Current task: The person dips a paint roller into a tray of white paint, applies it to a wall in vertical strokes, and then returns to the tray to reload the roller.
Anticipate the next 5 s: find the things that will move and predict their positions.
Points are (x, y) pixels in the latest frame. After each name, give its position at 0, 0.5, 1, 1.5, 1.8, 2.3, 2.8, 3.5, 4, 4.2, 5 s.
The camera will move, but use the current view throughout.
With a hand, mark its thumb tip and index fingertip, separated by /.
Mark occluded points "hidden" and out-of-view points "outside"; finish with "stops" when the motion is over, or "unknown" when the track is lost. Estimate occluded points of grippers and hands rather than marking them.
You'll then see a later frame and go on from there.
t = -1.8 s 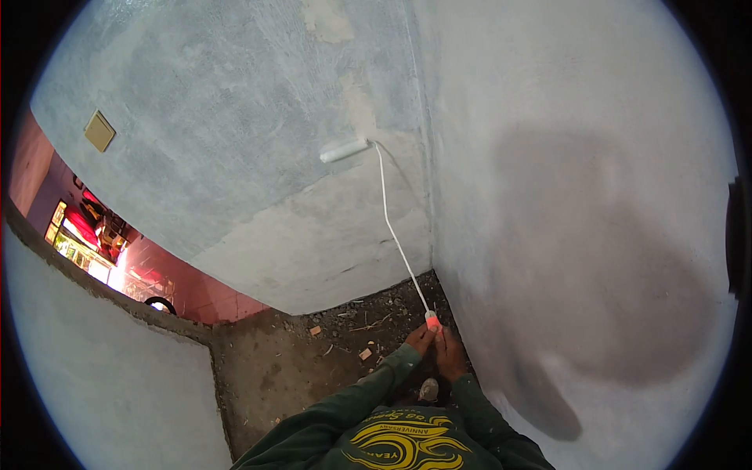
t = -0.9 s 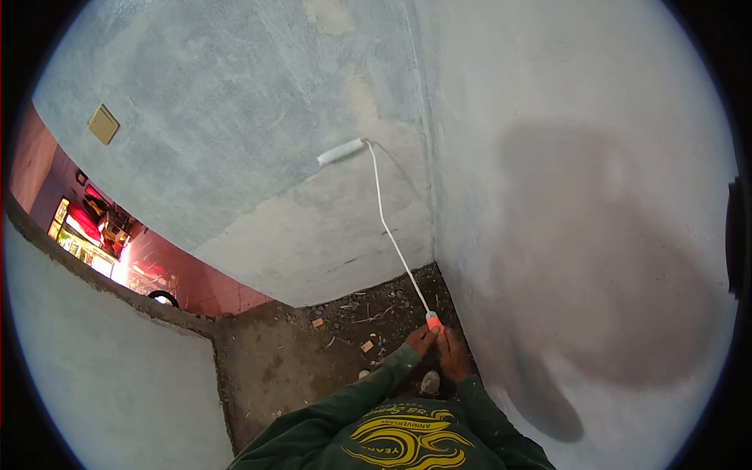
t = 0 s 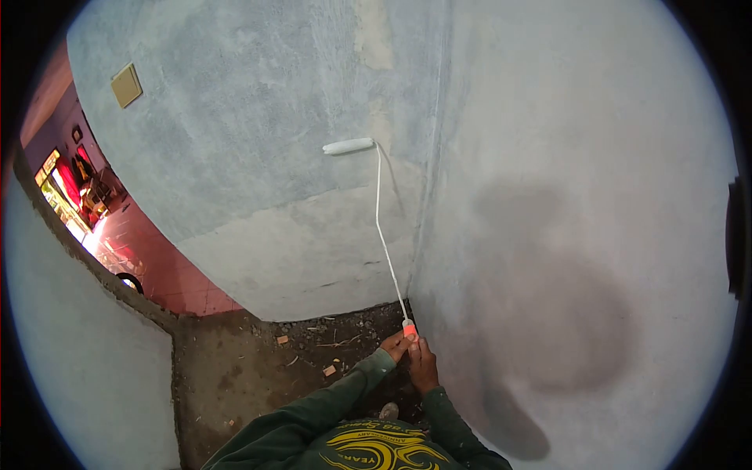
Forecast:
long paint roller with orange handle: (377, 223) (378, 191) (380, 151) (375, 89) (369, 52) (365, 2) (379, 95) outside (351, 31) (358, 58) (377, 153)
left hand: (410, 335)/(416, 336) (412, 314)/(417, 312) (416, 283)/(424, 281) (417, 234)/(427, 242) (416, 197)/(426, 209) (419, 139)/(428, 157) (418, 243)/(425, 246) (388, 118)/(403, 140) (395, 177)/(408, 190) (397, 202)/(409, 211) (403, 280)/(410, 276)
right hand: (415, 345)/(415, 344) (412, 327)/(413, 328) (420, 299)/(416, 306) (420, 256)/(414, 265) (421, 220)/(410, 236) (423, 162)/(412, 187) (423, 267)/(410, 277) (394, 145)/(383, 176) (402, 201)/(392, 216) (404, 224)/(394, 237) (405, 295)/(401, 300)

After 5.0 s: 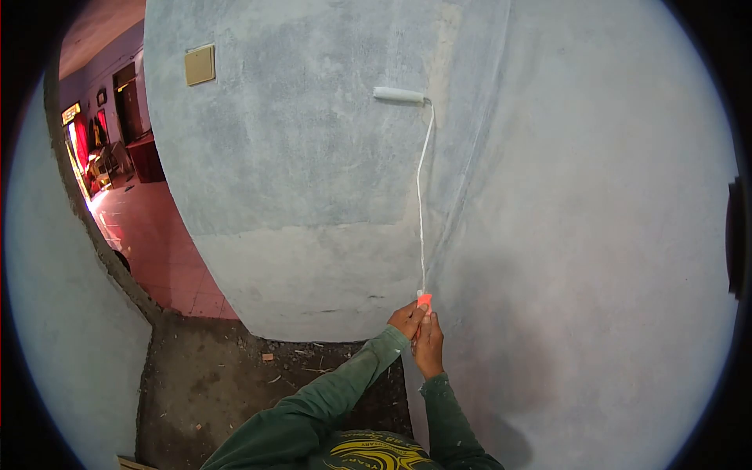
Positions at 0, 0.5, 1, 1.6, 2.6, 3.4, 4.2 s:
long paint roller with orange handle: (419, 197) (409, 233) (403, 264) (397, 290) (424, 62) (410, 182) (395, 262)
left hand: (424, 306)/(427, 305) (416, 335)/(418, 339) (411, 356)/(414, 359) (410, 378)/(411, 381) (438, 182)/(442, 196) (418, 298)/(423, 293) (407, 359)/(412, 357)
right hand: (427, 317)/(421, 322) (417, 346)/(413, 348) (414, 366)/(411, 367) (414, 387)/(411, 386) (446, 204)/(433, 220) (421, 312)/(415, 313) (408, 372)/(406, 373)

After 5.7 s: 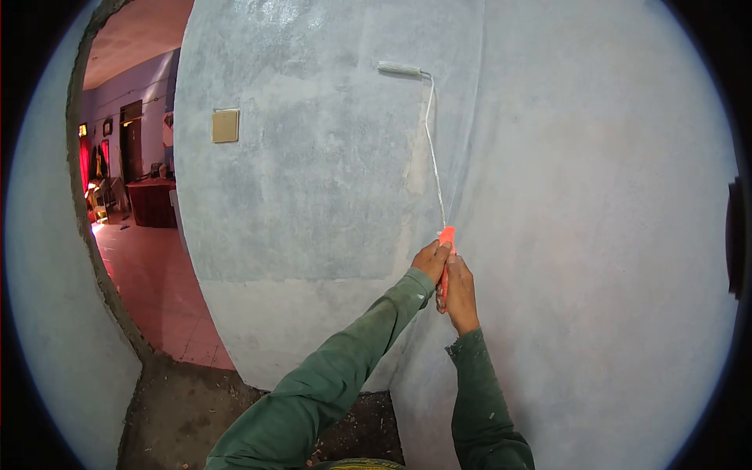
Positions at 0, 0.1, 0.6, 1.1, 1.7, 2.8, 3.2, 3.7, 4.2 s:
long paint roller with orange handle: (432, 153) (436, 157) (438, 160) (439, 164) (422, 205) (395, 307) (390, 326) (386, 303) (381, 332)
left hand: (446, 244)/(448, 254) (447, 245)/(448, 254) (450, 247)/(451, 256) (451, 253)/(451, 260) (434, 294)/(437, 301) (409, 389)/(412, 388) (408, 407)/(410, 409) (403, 386)/(405, 389) (401, 412)/(403, 412)
right hand: (456, 257)/(444, 271) (455, 257)/(443, 272) (457, 258)/(447, 273) (459, 266)/(447, 281) (441, 304)/(431, 315) (414, 396)/(410, 400) (414, 412)/(412, 415) (410, 393)/(406, 398) (407, 418)/(404, 420)

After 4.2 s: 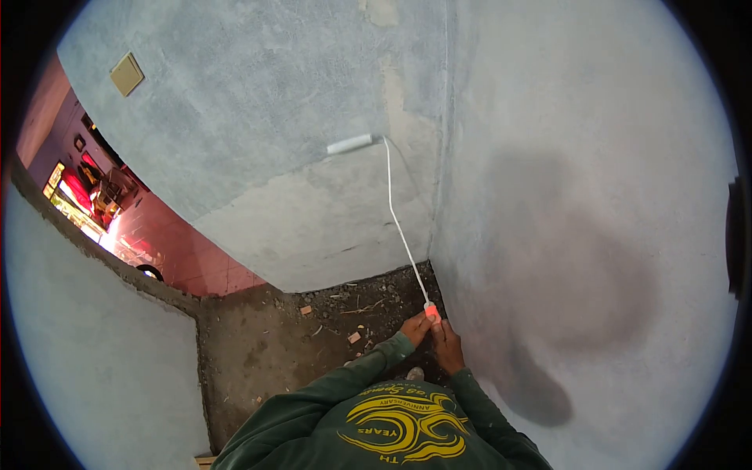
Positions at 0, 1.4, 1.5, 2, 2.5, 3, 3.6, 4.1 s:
long paint roller with orange handle: (392, 214) (404, 222) (397, 229) (323, 290) (321, 319) (338, 322) (378, 319) (406, 327)
left hand: (430, 317)/(435, 313) (436, 325)/(439, 321) (435, 336)/(436, 333) (406, 359)/(409, 362) (394, 365)/(401, 368) (400, 369)/(404, 372) (342, 358)/(345, 360) (290, 372)/(291, 370)
right hand: (437, 326)/(436, 325) (439, 337)/(441, 337) (442, 343)/(442, 347) (408, 361)/(414, 360) (393, 372)/(401, 373) (393, 371)/(396, 377) (416, 372)/(421, 381) (413, 381)/(407, 391)

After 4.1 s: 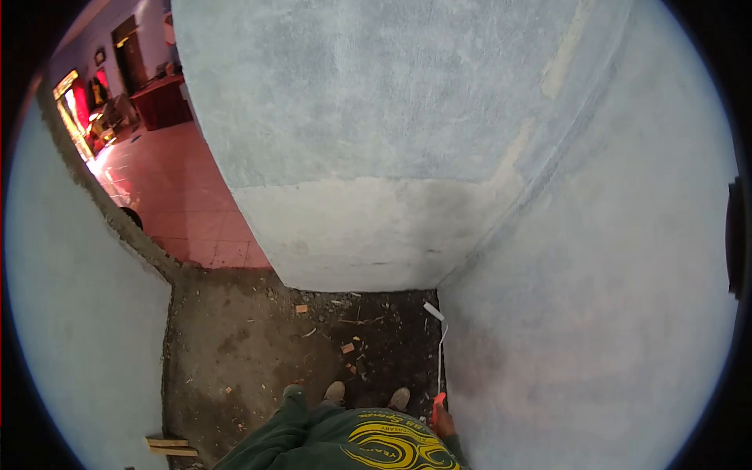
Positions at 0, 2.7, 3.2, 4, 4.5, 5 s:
long paint roller with orange handle: (439, 352) outside outside outside outside outside
left hand: (298, 378)/(297, 376) (259, 400)/(261, 397) (256, 431)/(259, 426) (163, 411)/(189, 398) unknown
right hand: (439, 403)/(431, 411) outside outside outside outside outside

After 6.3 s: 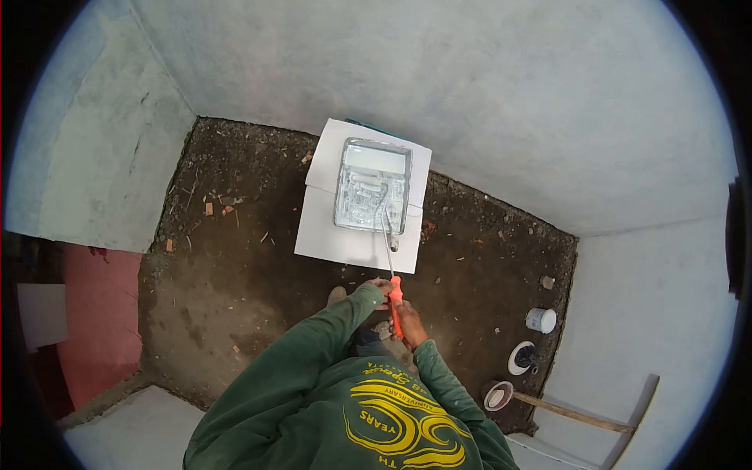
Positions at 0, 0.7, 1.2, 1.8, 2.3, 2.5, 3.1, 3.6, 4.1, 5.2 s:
long paint roller with orange handle: (385, 235) (389, 229) (386, 217) (388, 196) (386, 193) (389, 185) (387, 194) stops
left hand: (395, 284)/(394, 286) (321, 239)/(323, 245) (327, 213)/(327, 222) (336, 218)/(336, 223) stops
right hand: (399, 301)/(393, 303) (399, 300)/(398, 294) (401, 285)/(405, 282) (408, 261)/(412, 253) (409, 251)/(412, 246) (411, 246)/(414, 239) (411, 249)/(413, 245) (420, 263)/(422, 257) (422, 253)/(423, 247) (419, 261)/(423, 253)

